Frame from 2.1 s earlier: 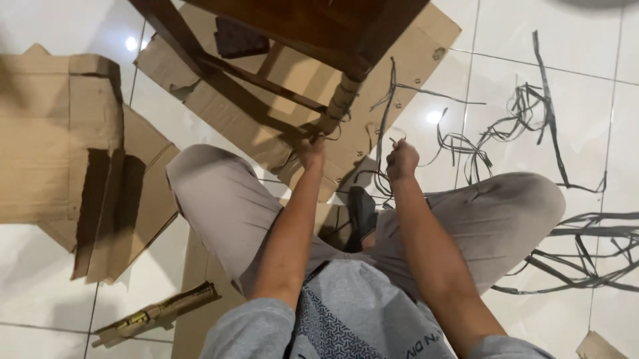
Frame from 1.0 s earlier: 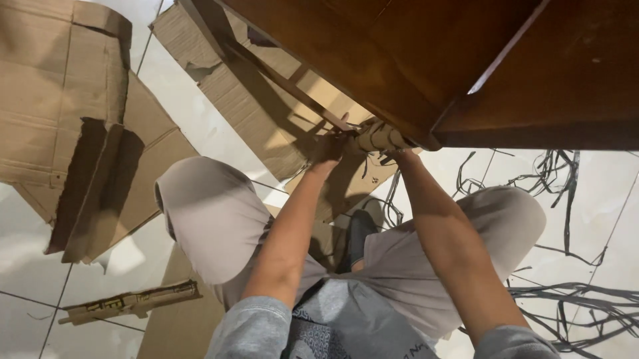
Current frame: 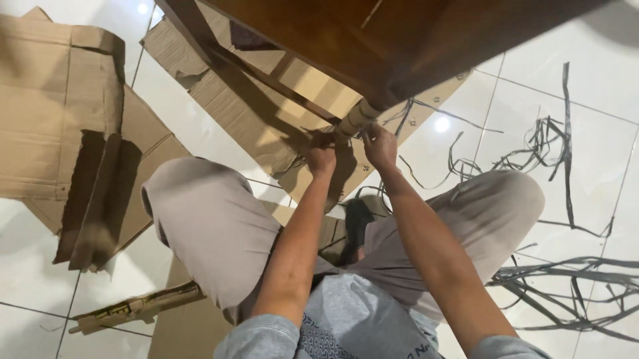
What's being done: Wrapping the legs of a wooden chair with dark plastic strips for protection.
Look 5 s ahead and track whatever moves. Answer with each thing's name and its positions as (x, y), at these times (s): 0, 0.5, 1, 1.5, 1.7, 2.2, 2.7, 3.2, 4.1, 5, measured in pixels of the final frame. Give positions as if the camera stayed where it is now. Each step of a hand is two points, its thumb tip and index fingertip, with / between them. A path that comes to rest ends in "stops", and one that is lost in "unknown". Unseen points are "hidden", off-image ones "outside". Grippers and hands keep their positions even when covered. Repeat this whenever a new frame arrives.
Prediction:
short dark plastic strip: (349, 139) (360, 144) (355, 155) (358, 156) (359, 155) (358, 155) (355, 155) (355, 152) stops
left hand: (335, 139)/(331, 139) (342, 151)/(339, 153) (347, 156)/(345, 156) (351, 153)/(349, 158) (357, 152)/(355, 158) (358, 157)/(356, 158) (346, 163)/(347, 158) (349, 163)/(351, 157) (343, 148)/(333, 150) (348, 155)/(350, 153)
right hand: (363, 134)/(365, 134) (370, 149)/(371, 152) (360, 164)/(361, 165) (355, 169)/(358, 167) (357, 174)/(360, 172) (359, 180)/(361, 175) (356, 161)/(357, 156) (360, 155)/(361, 152) (356, 157)/(355, 158) (355, 156)/(354, 155)

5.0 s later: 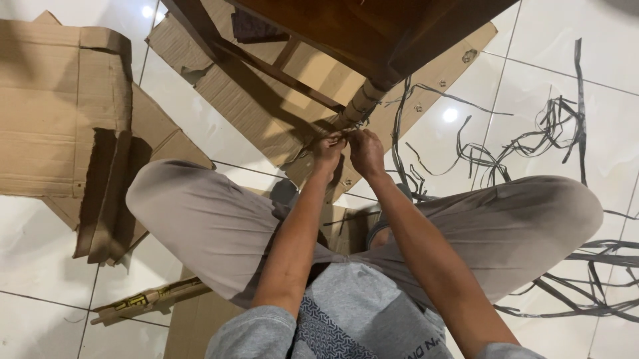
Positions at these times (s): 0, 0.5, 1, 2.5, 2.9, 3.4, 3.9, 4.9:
left hand: (344, 139)/(346, 137) (343, 139)/(343, 140) (336, 134)/(336, 141) (336, 131)/(335, 135) (335, 137)/(337, 138) (345, 138)/(340, 139) (336, 126)/(332, 127) (347, 132)/(341, 133)
right hand: (351, 139)/(349, 138) (351, 143)/(349, 136) (360, 133)/(364, 134) (366, 133)/(365, 128) (362, 135)/(362, 133) (355, 134)/(353, 127) (351, 130)/(353, 131) (352, 129)/(354, 131)

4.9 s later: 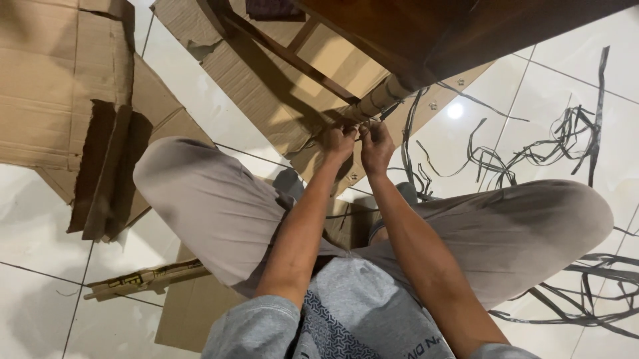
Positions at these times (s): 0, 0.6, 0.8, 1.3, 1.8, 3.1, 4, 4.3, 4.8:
short dark plastic strip: (361, 125) (362, 125) (363, 124) (361, 125) (368, 122) (383, 125) stops
thin dark plastic strip: (437, 174) (437, 174) (437, 174) (437, 174) (437, 174) (429, 165) (427, 145) (372, 150) (354, 155)
left hand: (356, 129)/(349, 128) (352, 135)/(347, 135) (351, 135)/(349, 136) (351, 136)/(347, 137) (349, 133)/(342, 135) (361, 151)/(361, 150) (375, 148)/(372, 142) (370, 144)/(368, 145) (338, 146)/(340, 148)
right hand: (363, 126)/(365, 128) (360, 134)/(358, 133) (362, 134)/(359, 131) (360, 131)/(361, 131) (373, 127)/(376, 128) (410, 158)/(411, 155) (396, 153)/(391, 145) (376, 158)/(375, 157) (370, 161)/(372, 165)

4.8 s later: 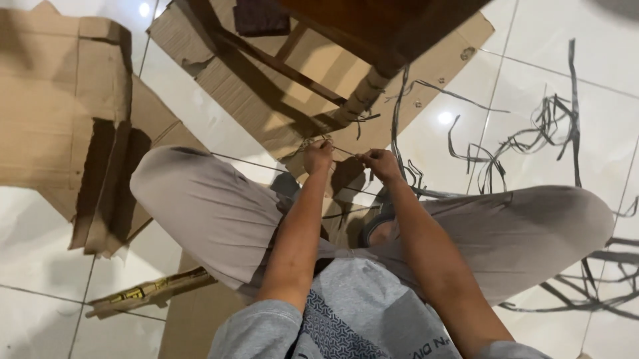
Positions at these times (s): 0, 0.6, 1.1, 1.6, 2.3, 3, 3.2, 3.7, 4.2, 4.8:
thin dark plastic strip: (344, 152) (360, 131) (337, 140) (333, 136) (328, 131) (343, 135) (340, 137) (346, 139) (341, 147) (336, 148)
left hand: (329, 144)/(331, 146) (328, 121)/(334, 118) (349, 126)/(349, 124) (345, 127)/(340, 123) (339, 115)/(344, 115) (317, 131)/(314, 135) (330, 139)/(329, 143) (343, 148)/(341, 148) (349, 148)/(345, 147) (336, 156)/(334, 152)
right hand: (361, 157)/(363, 162) (397, 119)/(393, 125) (359, 138)/(359, 139) (356, 127)/(351, 128) (363, 116)/(356, 122) (366, 135)/(372, 130) (366, 137)/(370, 139) (352, 158)/(355, 158) (345, 164)/(345, 161) (340, 144)/(343, 149)

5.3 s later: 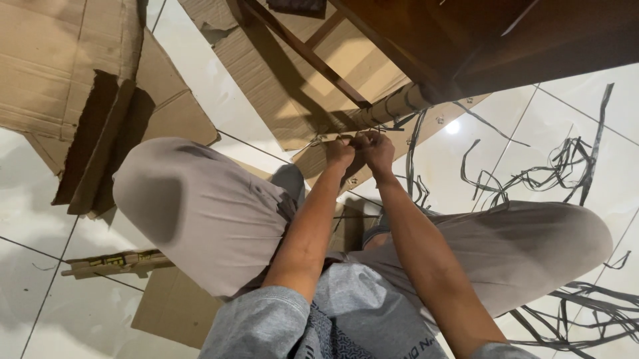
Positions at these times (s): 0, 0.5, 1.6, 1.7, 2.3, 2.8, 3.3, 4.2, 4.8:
left hand: (350, 149)/(350, 142) (353, 149)/(354, 143) (358, 128)/(348, 133) (358, 131)/(355, 131) (354, 141)/(354, 136) (350, 131)/(345, 135) (345, 125)/(344, 128) (348, 146)/(356, 137) (349, 135)/(348, 139)
right hand: (359, 136)/(361, 136) (365, 142)/(362, 137) (364, 135)/(366, 135) (364, 137)/(365, 136) (362, 143)/(358, 138) (378, 136)/(380, 141) (380, 130)/(388, 135) (361, 138)/(360, 131) (359, 140)/(357, 134)

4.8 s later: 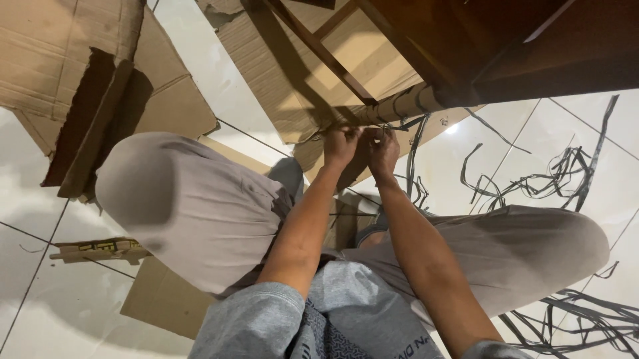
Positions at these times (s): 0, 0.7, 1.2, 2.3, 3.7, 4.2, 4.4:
left hand: (357, 132)/(356, 136) (364, 129)/(357, 136) (367, 128)/(357, 135) (358, 131)/(351, 134) (354, 127)/(349, 132) (351, 127)/(351, 129) (344, 121)/(340, 125)
right hand: (367, 138)/(367, 131) (368, 130)/(371, 133) (366, 133)/(366, 130) (364, 135)/(365, 134) (372, 132)/(369, 138) (375, 130)/(372, 130) (404, 113)/(402, 113)

